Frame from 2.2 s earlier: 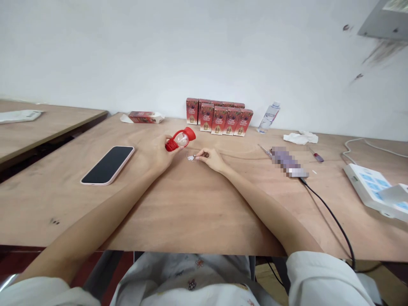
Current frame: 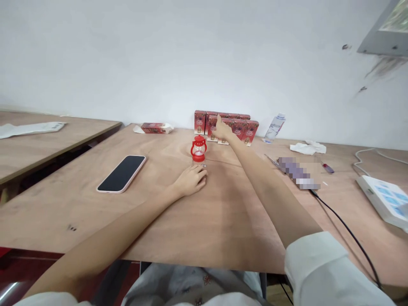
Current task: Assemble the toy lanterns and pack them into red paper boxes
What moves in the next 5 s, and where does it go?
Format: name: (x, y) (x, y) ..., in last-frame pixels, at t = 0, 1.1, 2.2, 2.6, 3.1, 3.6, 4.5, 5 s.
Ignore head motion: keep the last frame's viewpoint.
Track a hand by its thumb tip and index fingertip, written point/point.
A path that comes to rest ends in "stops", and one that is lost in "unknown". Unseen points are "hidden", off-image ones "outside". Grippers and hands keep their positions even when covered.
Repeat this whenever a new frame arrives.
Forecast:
red toy lantern: hidden hidden hidden hidden (239, 163) (250, 172) (254, 172) (254, 172)
red paper lantern box: (214, 128) (222, 163) (215, 173) (217, 174) (205, 162) (206, 166) (207, 175) (207, 178)
left hand: (205, 179)/(206, 178) (207, 174)/(200, 157) (201, 170)/(200, 165) (208, 181)/(201, 165) (200, 172)/(180, 146) unknown
right hand: (215, 132)/(217, 115) (238, 171)/(243, 155) (233, 176)/(234, 182) (232, 178)/(231, 181) (255, 159)/(252, 161) (259, 158)/(257, 159) (219, 203)/(229, 194) (231, 201)/(232, 196)

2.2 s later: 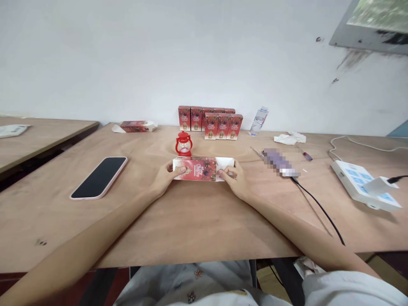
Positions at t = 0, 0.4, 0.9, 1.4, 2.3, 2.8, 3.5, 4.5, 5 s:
red toy lantern: hidden hidden (225, 158) (235, 166) stops
red paper lantern box: (199, 169) (201, 171) (185, 159) (186, 163) (188, 172) (187, 175) (181, 169) (180, 173) (182, 174)
left hand: (186, 168)/(185, 163) (194, 178)/(186, 162) (183, 170)/(160, 145) unknown
right hand: (219, 171)/(220, 177) (218, 173)/(218, 176) (240, 153)/(237, 155) (243, 151)/(241, 152) (205, 199)/(214, 189) (217, 196)/(216, 191) (211, 186)/(217, 180) (208, 186)/(220, 180) (209, 186)/(222, 180)

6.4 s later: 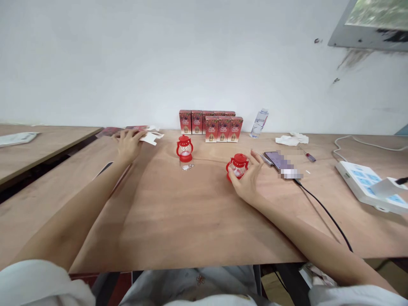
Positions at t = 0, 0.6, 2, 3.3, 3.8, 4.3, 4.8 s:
red toy lantern: (237, 168) (227, 166) (205, 187) (205, 185) (233, 162) (213, 172) (203, 181)
red paper lantern box: (133, 134) (135, 143) stops
left hand: (143, 139)/(145, 133) (153, 150)/(151, 135) (188, 164)/(177, 178) (180, 161)/(173, 174) (205, 161)/(204, 162) (205, 180)/(207, 168) (200, 181)/(200, 174)
right hand: (231, 169)/(244, 155) (221, 174)/(229, 165) (210, 191)/(211, 185) (208, 185)/(213, 183) (238, 162)/(241, 168) (224, 170)/(222, 173) (214, 187)/(216, 177)

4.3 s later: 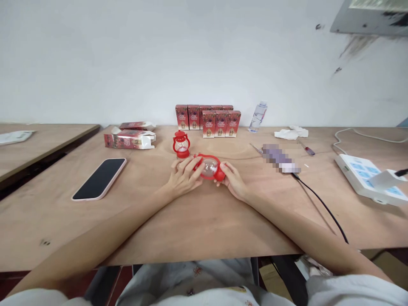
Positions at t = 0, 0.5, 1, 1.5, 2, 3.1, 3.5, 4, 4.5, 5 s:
red toy lantern: (209, 167) (200, 176) (199, 175) (188, 161) (181, 150) (185, 157) (183, 157) (183, 162) (185, 166) (185, 171)
small white battery cover: hidden (206, 181) (210, 179) hidden hidden (195, 158) (190, 158) (192, 161) hidden hidden
left hand: (202, 175)/(204, 163) (197, 177)/(197, 170) (195, 176)/(190, 170) (182, 163)/(178, 156) (174, 158)/(170, 152) (182, 161)/(178, 150) (185, 163)/(184, 155) (187, 167)/(187, 163) (184, 177)/(188, 171) (185, 179)/(187, 175)
right hand: (220, 165)/(219, 169) (209, 183)/(212, 172) (213, 178)/(212, 180) (203, 162)/(202, 164) (205, 154)/(204, 156) (200, 163)/(199, 162) (201, 160)/(200, 160) (195, 167)/(190, 163) (194, 170)/(190, 166) (193, 173)/(189, 171)

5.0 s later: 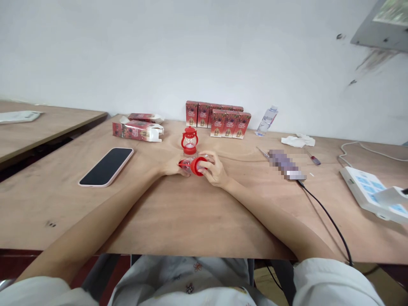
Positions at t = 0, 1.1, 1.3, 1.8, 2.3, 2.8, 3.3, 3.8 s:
red toy lantern: (193, 167) (189, 157) (190, 158) (184, 153) (184, 159) (189, 156) (184, 159) (181, 164)
left hand: (191, 175)/(193, 171) (192, 167)/(191, 161) (193, 168)/(192, 162) unknown
right hand: (200, 169)/(197, 167) (205, 147)/(207, 153) (207, 146)/(210, 147) (192, 166)/(192, 156) (191, 167)/(192, 159) (193, 161)/(200, 158) (187, 171)/(192, 164) (193, 169)/(190, 170)

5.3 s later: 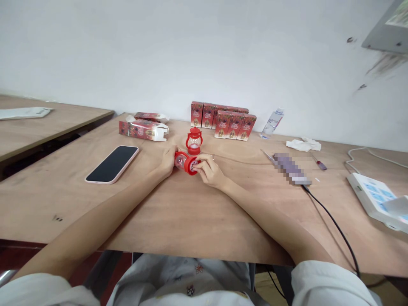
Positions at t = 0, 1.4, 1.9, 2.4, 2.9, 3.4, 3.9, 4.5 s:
red toy lantern: (186, 162) (187, 157) (194, 153) (200, 151) (209, 140) stops
left hand: (178, 149)/(180, 155) (174, 145)/(178, 151) (182, 142)/(184, 148) (199, 154)/(195, 143) (211, 138)/(208, 126) (212, 137)/(214, 127) (221, 162)/(222, 159) (211, 175)/(212, 177)
right hand: (196, 169)/(193, 169) (199, 161)/(195, 160) (207, 152)/(204, 153) (211, 154)/(208, 155) (210, 156)/(209, 155) (217, 156)/(218, 149) (228, 139)/(227, 128) (224, 128)/(223, 116)

